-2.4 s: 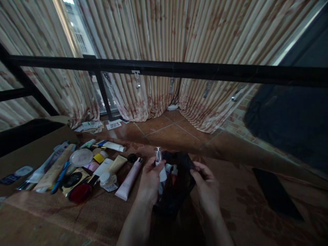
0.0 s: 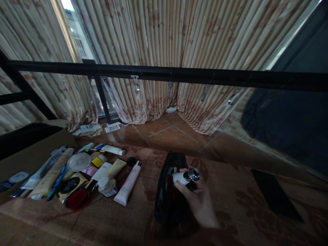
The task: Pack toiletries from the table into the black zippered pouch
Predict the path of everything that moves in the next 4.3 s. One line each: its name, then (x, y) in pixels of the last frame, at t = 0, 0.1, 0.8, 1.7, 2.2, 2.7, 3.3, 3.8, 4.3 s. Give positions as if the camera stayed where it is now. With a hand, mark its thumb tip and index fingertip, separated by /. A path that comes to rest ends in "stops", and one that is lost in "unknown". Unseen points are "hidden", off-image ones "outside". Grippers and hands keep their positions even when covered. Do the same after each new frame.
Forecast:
white bottle with silver cap: (185, 178) (191, 174) (184, 184) (155, 176) (157, 177) (157, 178) (160, 179) (164, 180) (165, 181)
right hand: (177, 182)/(179, 173) (179, 182)/(180, 173) (176, 191)/(174, 178) (194, 181)/(190, 178) (194, 180)/(190, 178) (193, 180)/(190, 177) (191, 180)/(189, 177) (191, 180)/(189, 177) (188, 178)/(185, 175)

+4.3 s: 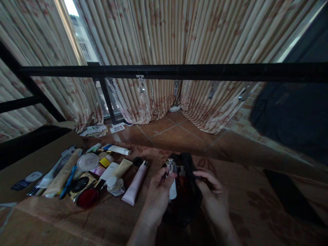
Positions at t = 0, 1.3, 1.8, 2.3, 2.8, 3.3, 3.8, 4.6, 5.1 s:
white bottle with silver cap: (172, 180) (173, 185) (173, 185) (174, 185) (172, 177) (188, 175) (170, 170) (172, 173) (174, 176)
black zippered pouch: (183, 190) (183, 189) (183, 189) (184, 188) (179, 179) (179, 179) (179, 179) (185, 190) (184, 191)
left hand: (175, 171)/(176, 173) (179, 174)/(179, 172) (179, 174)/(178, 175) (181, 175)/(176, 175) (183, 180)/(176, 171) (195, 185)/(186, 166) (181, 172)/(182, 170) (179, 169)/(181, 177) (173, 168)/(178, 170)
right hand: (196, 178)/(193, 174) (196, 178)/(194, 175) (196, 178)/(194, 175) (196, 178)/(193, 176) (174, 194)/(169, 169) (181, 187)/(181, 169) (184, 183)/(182, 172) (196, 179)/(191, 172) (196, 178)/(191, 172)

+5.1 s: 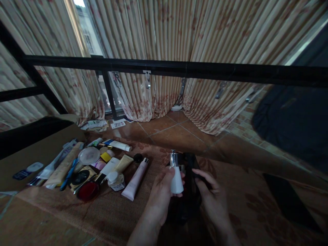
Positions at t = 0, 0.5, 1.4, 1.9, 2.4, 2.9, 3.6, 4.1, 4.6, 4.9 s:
left hand: (175, 167)/(179, 169) (178, 173)/(181, 173) (176, 175)/(177, 170) (177, 172)/(177, 169) (184, 175)/(182, 169) (189, 177)/(186, 174) (183, 172)/(182, 170) (180, 171)/(180, 170) (182, 173)/(181, 170) (177, 173)/(175, 169)
right hand: (197, 178)/(192, 171) (196, 178)/(192, 171) (196, 178)/(191, 171) (197, 178)/(191, 172) (196, 178)/(191, 172) (197, 178)/(191, 172) (197, 179)/(191, 171) (196, 179)/(191, 171) (199, 180)/(193, 172) (205, 182)/(198, 174)

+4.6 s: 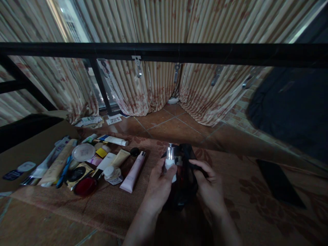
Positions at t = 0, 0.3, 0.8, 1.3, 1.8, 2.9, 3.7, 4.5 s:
white bottle with silver cap: (171, 163) (167, 162) (168, 166) (170, 169) (171, 172) stops
pink cosmetic tube: (133, 173) (133, 173) (133, 173) (133, 173) (133, 173) (142, 164) (147, 156) (129, 168)
left hand: (177, 163)/(177, 161) (173, 164)/(172, 160) (176, 166)/(175, 162) (172, 172)/(173, 167) (170, 171)/(170, 164) (142, 170)/(142, 167) (153, 161)/(153, 159) (136, 151)/(147, 153)
right hand: (195, 170)/(189, 162) (201, 171)/(194, 164) (201, 170)/(194, 164) (200, 170)/(193, 165) (199, 170)/(193, 165) (196, 167)/(194, 164) (200, 166)/(199, 163) (198, 166)/(196, 164)

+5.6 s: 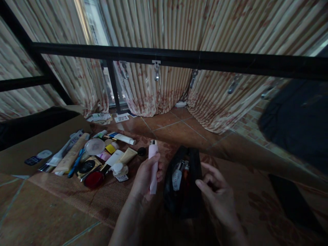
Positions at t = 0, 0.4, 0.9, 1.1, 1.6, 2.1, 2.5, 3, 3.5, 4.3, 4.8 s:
pink cosmetic tube: (153, 167) (154, 167) (152, 169) (150, 172) (146, 175) stops
small jar with white lid: (120, 171) (120, 171) (120, 171) (120, 171) (120, 171) (122, 168) (130, 164) (137, 160) (135, 163) stops
left hand: (161, 155)/(159, 160) (163, 155)/(161, 160) (154, 173)/(154, 169) (152, 169)/(153, 169) (149, 158)/(148, 154) (123, 173)/(125, 163) (133, 162)/(129, 159) (138, 160)/(135, 155) (131, 153)/(127, 149) (73, 172)/(66, 171) (71, 174)/(67, 176)

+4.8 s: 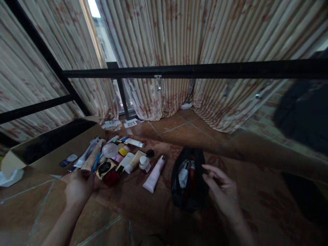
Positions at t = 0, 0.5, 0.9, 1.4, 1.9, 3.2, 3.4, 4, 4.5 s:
blue toothbrush: (96, 163) (144, 135) (187, 152) (179, 148) (183, 150) (197, 184) (196, 179) (195, 181) (193, 175)
left hand: (94, 173)/(91, 175) (150, 160)/(150, 159) (197, 165)/(194, 167) (186, 164)/(185, 164) (188, 167)/(189, 167) (194, 200)/(197, 192) (190, 195)/(195, 190) (194, 192)/(197, 191) (208, 196)/(202, 192)
right hand: (204, 175)/(202, 168) (208, 177)/(205, 170) (211, 178)/(207, 171) stops

